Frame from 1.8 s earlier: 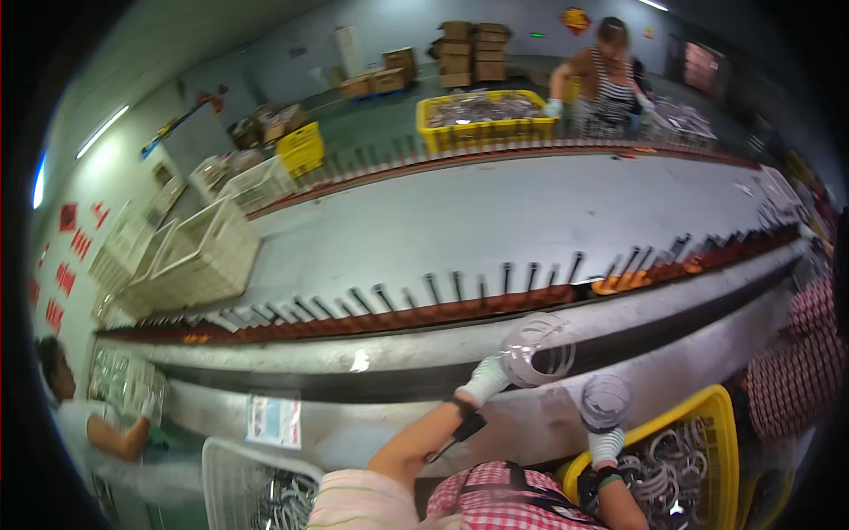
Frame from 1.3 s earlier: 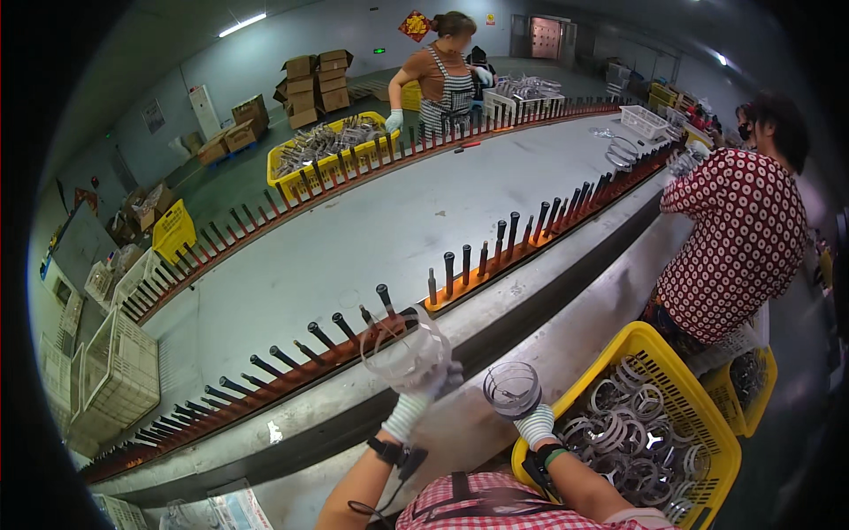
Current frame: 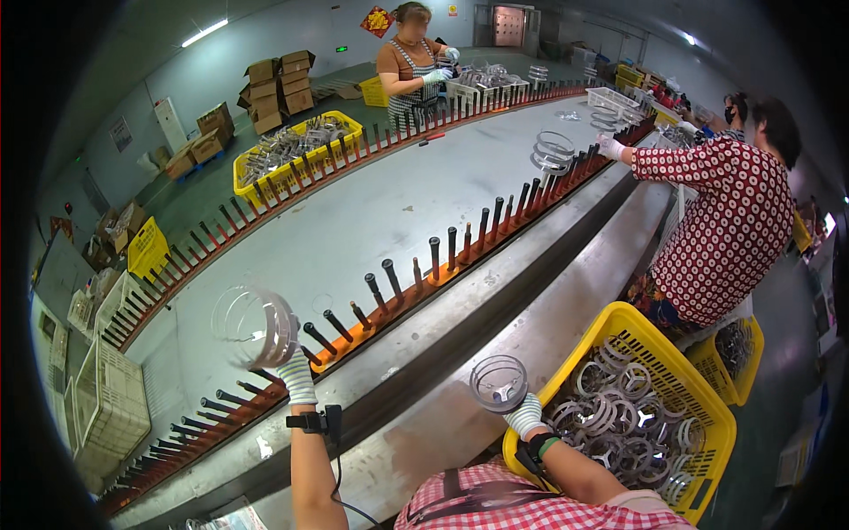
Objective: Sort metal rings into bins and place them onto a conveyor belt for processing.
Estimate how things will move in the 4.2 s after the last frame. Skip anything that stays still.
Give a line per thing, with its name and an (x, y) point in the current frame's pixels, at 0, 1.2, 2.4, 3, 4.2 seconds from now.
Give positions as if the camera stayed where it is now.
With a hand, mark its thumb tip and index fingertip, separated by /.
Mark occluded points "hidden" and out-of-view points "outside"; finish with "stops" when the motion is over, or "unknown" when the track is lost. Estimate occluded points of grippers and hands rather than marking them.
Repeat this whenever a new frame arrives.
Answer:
metal ring cage: (255, 329) (485, 183) (489, 208) stops
metal ring cage: (499, 384) (546, 356) (553, 334) (567, 228) (416, 247)
left hand: (284, 324)/(274, 315) (482, 221)/(471, 226) (556, 389)/(554, 386) (551, 270)/(551, 254) (424, 277)/(422, 278)
right hand: (498, 397)/(506, 392) (541, 375)/(543, 376) (652, 340)/(650, 341) (680, 350)/(683, 348) (644, 315)/(643, 315)

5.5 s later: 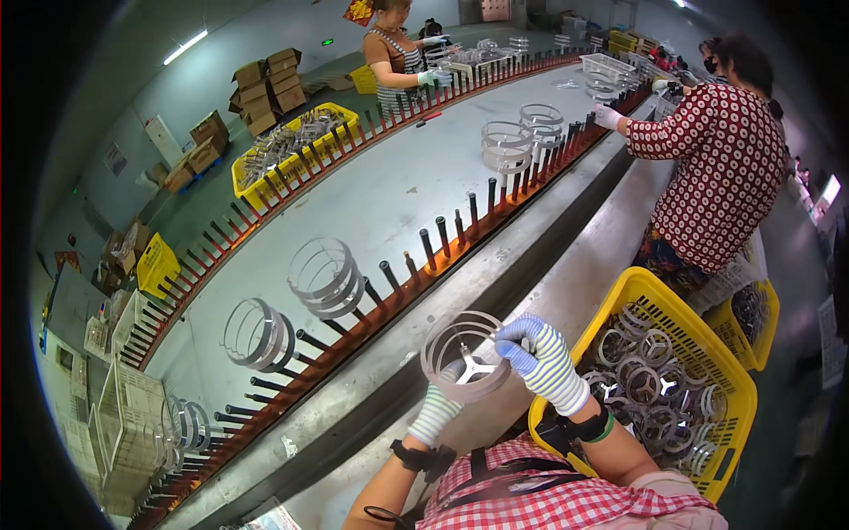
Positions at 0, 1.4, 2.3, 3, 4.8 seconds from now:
metal ring cage: (467, 355) (392, 176) (392, 176) (392, 176) hidden
metal ring cage: hidden (632, 342) (698, 277) (595, 149) (427, 100)
left hand: (462, 368)/(481, 358) (455, 381)/(441, 362) (600, 383)/(601, 382) (549, 275)/(552, 273) (552, 272)/(555, 263)
right hand: (503, 347)/(505, 339) (602, 398)/(597, 396) (651, 344)/(641, 338) (684, 367)/(684, 361) (650, 231)/(648, 227)

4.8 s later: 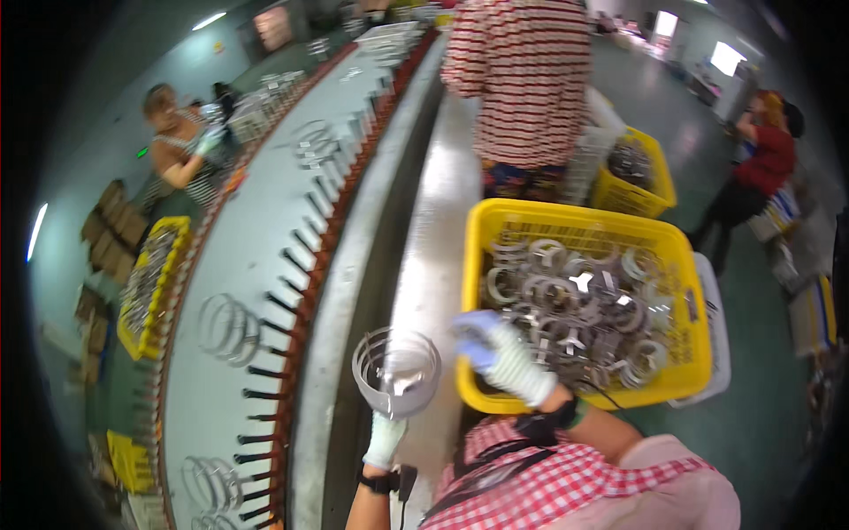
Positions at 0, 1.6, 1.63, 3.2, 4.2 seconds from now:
metal ring cage: (397, 371) (251, 254) (251, 254) (251, 254) hidden
metal ring cage: hidden (583, 254) (585, 252) (348, 132) (260, 222)
left hand: (401, 395)/(398, 380) (694, 281)/(697, 262) (702, 273)/(706, 256) (319, 246)/(307, 236) (259, 288)/(247, 293)
right hand: (469, 340)/(465, 327) (589, 277)/(591, 272) (593, 273)/(595, 269) (558, 219)/(556, 217) (560, 183)/(563, 184)

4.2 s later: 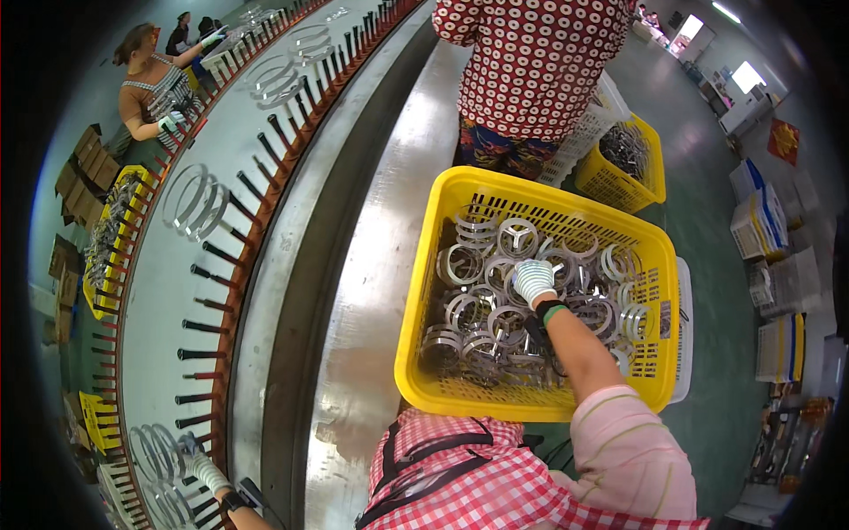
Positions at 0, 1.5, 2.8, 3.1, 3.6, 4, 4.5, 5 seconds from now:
metal ring cage: (159, 454) (105, 480) (105, 480) (105, 480) (105, 480) hidden hidden hidden
metal ring cage: hidden (297, 185) outside (142, 504) outside outside hidden hidden
metal ring cage: hidden hidden (304, 336) (192, 460) hidden (149, 514) (157, 480) (129, 472)
left hand: (184, 443)/(177, 443) (352, 274)/(365, 282) (172, 473)/(170, 469) (173, 494)/(172, 498) (241, 498)/(205, 493) (199, 477)/(189, 472) (186, 484)/(183, 482) (293, 372)/(288, 357)
right hand: (516, 274)/(521, 273) (566, 231)/(564, 233) (423, 206)/(423, 201) (256, 329)/(263, 320) (184, 464)/(183, 458) (147, 515)/(126, 490) (506, 218)/(507, 221) (470, 267)/(475, 267)

